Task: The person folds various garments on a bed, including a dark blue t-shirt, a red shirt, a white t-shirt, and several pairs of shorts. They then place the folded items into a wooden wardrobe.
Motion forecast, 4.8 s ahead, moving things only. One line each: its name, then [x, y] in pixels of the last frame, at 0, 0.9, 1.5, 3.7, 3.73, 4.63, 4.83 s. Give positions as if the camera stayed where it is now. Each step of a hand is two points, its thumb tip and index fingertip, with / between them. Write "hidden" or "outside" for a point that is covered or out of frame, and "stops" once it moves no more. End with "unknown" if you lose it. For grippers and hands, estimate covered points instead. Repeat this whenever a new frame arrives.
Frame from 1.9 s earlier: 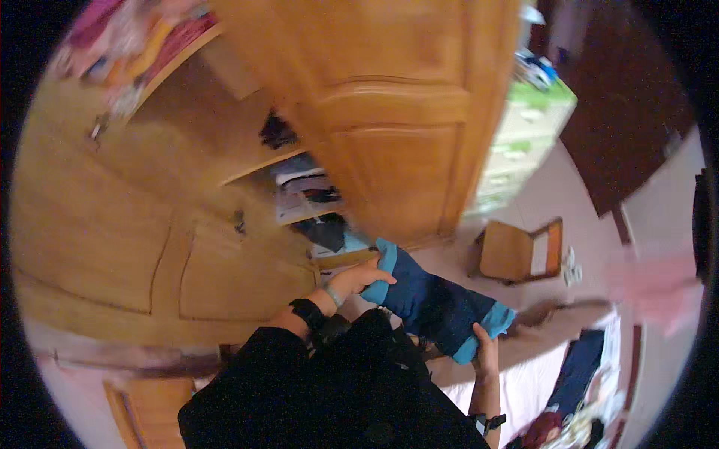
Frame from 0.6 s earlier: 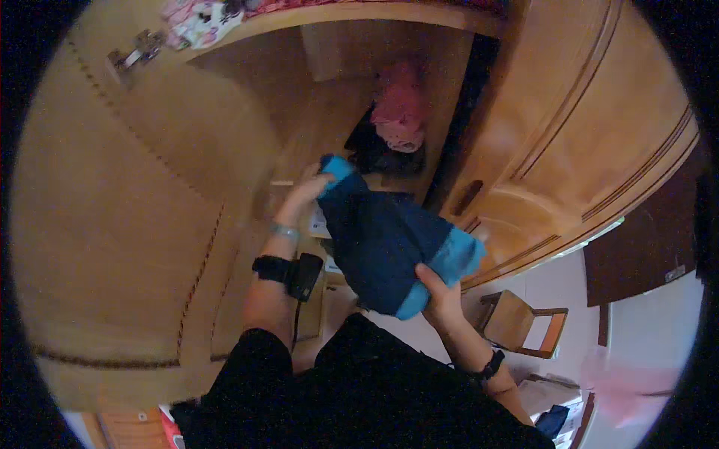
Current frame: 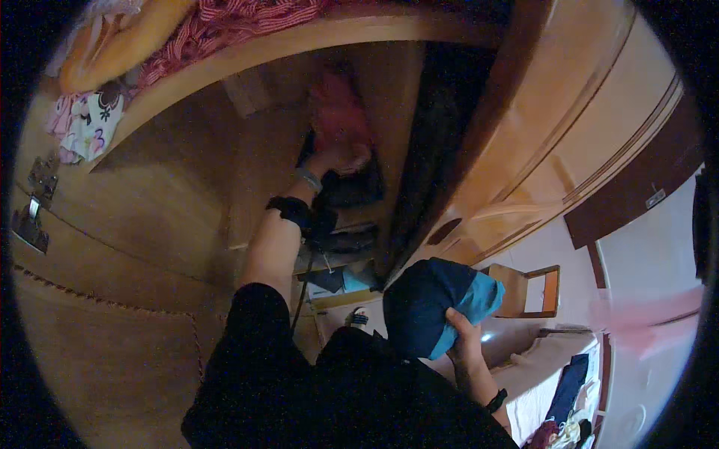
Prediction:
folded navy and teal garment: [436, 305] [401, 249] [340, 158] hidden hidden hidden hidden
stack of pink patterned clothes: [339, 121] [239, 197] [251, 208] hidden hidden hidden hidden
left hand: [357, 149]/[349, 126] [197, 199]/[199, 189] [230, 231]/[227, 220] [258, 289]/[260, 279] [259, 296]/[260, 285] [468, 434]/[470, 430] [479, 437]/[479, 435]
right hand: [447, 310]/[450, 289] [421, 221]/[416, 218] [340, 57]/[358, 48] [358, 360]/[354, 351] [367, 368]/[363, 358] outside outside

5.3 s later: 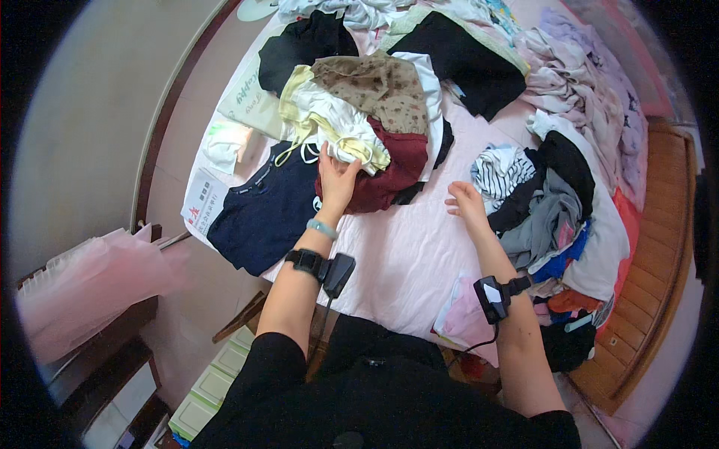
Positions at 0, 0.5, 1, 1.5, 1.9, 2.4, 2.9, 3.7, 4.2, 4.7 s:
white and yellow camisole bundle: [331, 121] [335, 124] [332, 116] [326, 177] [356, 203] [387, 243] [413, 263] [333, 295] [339, 315] [339, 315]
peach lace camisole: [310, 101] [310, 101] [310, 101] [310, 101] [310, 101] [310, 101] [313, 107] [232, 359] [299, 432] outside
maroon garment: [390, 171] [401, 160] [448, 173] [429, 164] stops
brown spotted garment: [374, 88] [376, 85] [491, 131] [481, 129] stops
left hand: [358, 160]/[328, 142] [322, 137]/[333, 145] [331, 130]/[331, 137] [301, 196]/[322, 180] [327, 215]/[342, 208] [351, 226]/[351, 212] [348, 145]/[317, 135] [207, 364]/[203, 343] [259, 411]/[264, 387] [283, 426]/[271, 413]
right hand: [451, 186]/[452, 184] [439, 145]/[439, 133] [518, 193]/[543, 187] [392, 173]/[354, 182] [392, 242]/[398, 222] [436, 288]/[441, 267] [445, 298]/[455, 282] [369, 281]/[355, 265] [377, 319]/[386, 288] [329, 425]/[323, 414]

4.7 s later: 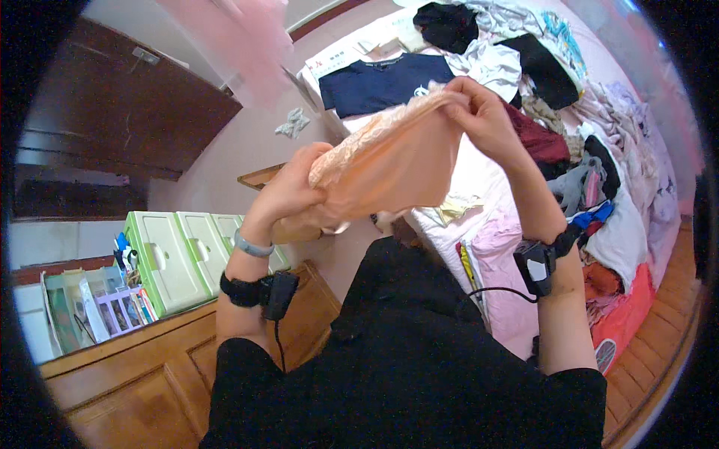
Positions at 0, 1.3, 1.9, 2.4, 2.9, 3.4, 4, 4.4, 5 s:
white and yellow camisole bundle: [463, 191] [463, 191] [463, 191] [463, 191] [463, 191] [415, 168] [411, 168] [384, 175] [324, 312]
peach lace camisole: [388, 163] [427, 146] [440, 148] [437, 142] [447, 126] [436, 150] [425, 141] [388, 155] [312, 272]
left hand: [326, 190]/[336, 158] [377, 149]/[375, 145] [412, 149]/[401, 134] [404, 136]/[410, 130] [418, 104]/[416, 103] [410, 146]/[400, 122] [403, 151]/[399, 152] [354, 183]/[352, 172] [339, 291]/[321, 290]
right hand: [443, 107]/[441, 102] [448, 233]/[456, 231] [462, 207]/[484, 222] [471, 214]/[480, 211] [503, 198]/[500, 199] [463, 210]/[466, 222] [453, 199]/[452, 204] [446, 178]/[449, 168] [363, 208]/[350, 200]

